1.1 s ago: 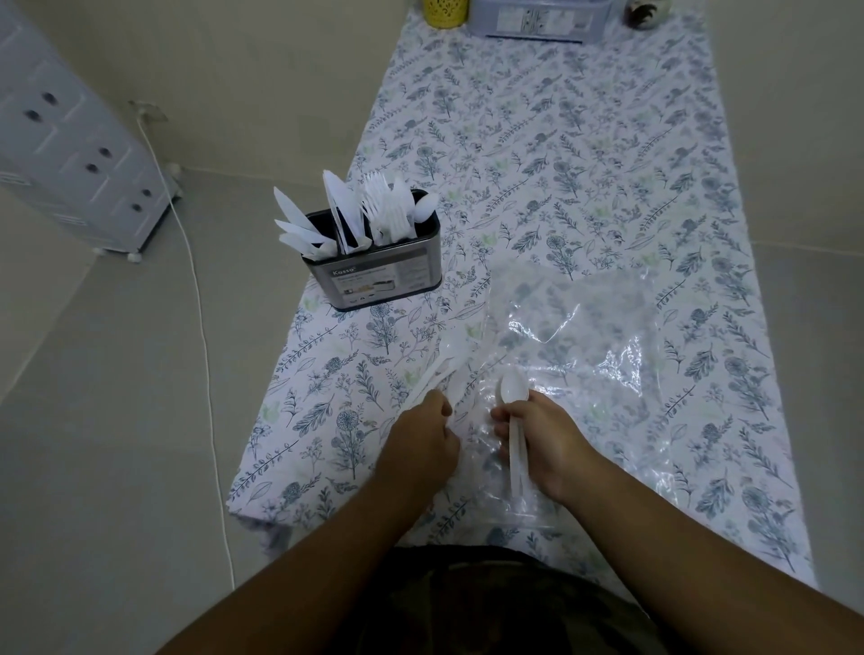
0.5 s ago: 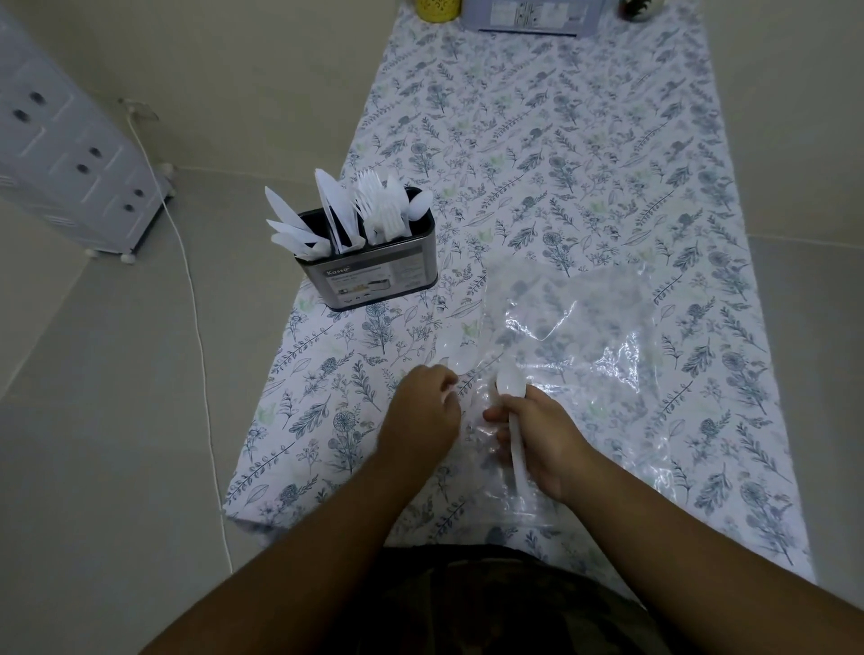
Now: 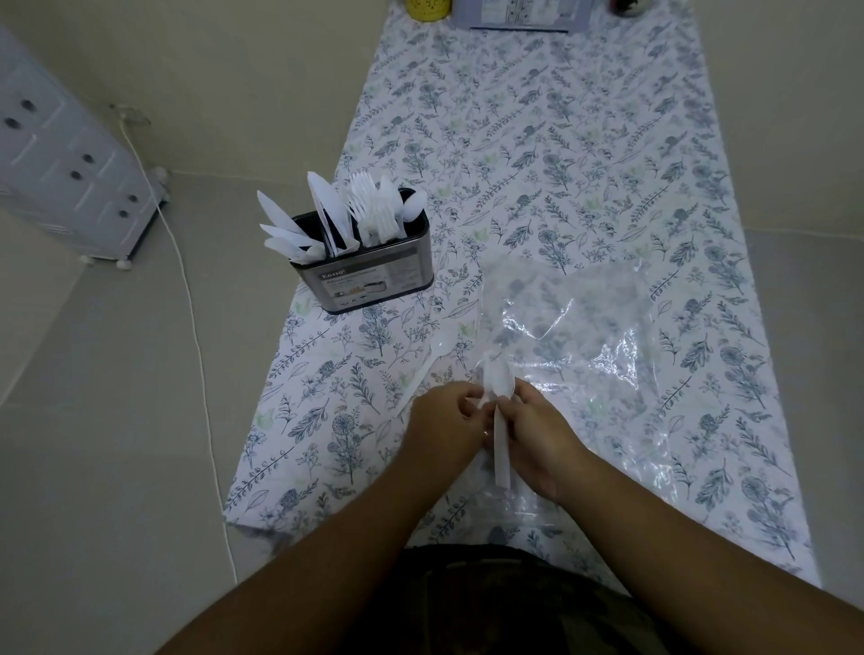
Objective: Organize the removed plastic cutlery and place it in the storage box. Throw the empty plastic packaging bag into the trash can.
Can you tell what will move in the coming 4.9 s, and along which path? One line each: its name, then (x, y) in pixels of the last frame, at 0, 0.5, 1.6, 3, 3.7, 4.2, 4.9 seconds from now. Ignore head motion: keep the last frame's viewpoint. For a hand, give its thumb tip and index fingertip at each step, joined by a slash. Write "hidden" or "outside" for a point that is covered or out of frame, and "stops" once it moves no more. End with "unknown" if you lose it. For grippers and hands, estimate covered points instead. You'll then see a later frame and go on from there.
bunch of white plastic spoons: (501, 419) (503, 427) (484, 393) (398, 162) (411, 216) stops
clear plastic bag: (572, 385) (572, 385) (572, 385) (572, 385) (572, 385) (569, 416) (588, 429)
left hand: (482, 400)/(486, 394) (453, 385)/(457, 373) (479, 387)/(481, 406) (382, 151)/(386, 132) (525, 418)/(520, 358) (529, 430)/(532, 335) (460, 336)/(497, 381)
right hand: (499, 403)/(482, 383) (493, 406)/(480, 398) (491, 394)/(485, 359) (406, 162)/(400, 135) (593, 425)/(598, 392) (580, 431)/(583, 366) (713, 387)/(669, 414)

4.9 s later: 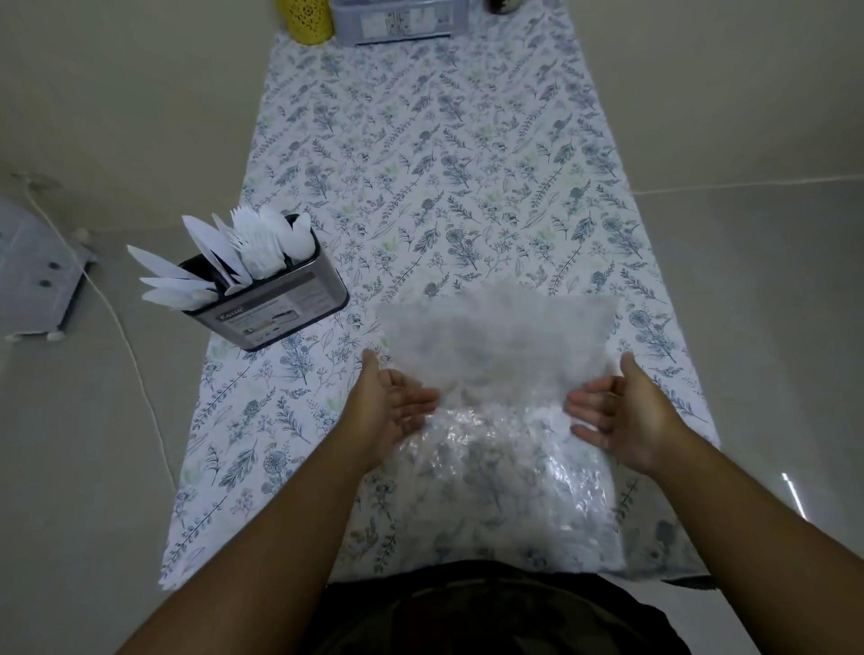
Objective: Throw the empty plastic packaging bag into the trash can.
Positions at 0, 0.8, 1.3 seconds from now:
clear plastic bag: (502, 419) (582, 479) outside
left hand: (373, 351)/(417, 388) (512, 448)/(513, 398) (826, 535)/outside
right hand: (618, 354)/(584, 388) (608, 418)/(609, 406) (841, 538)/outside

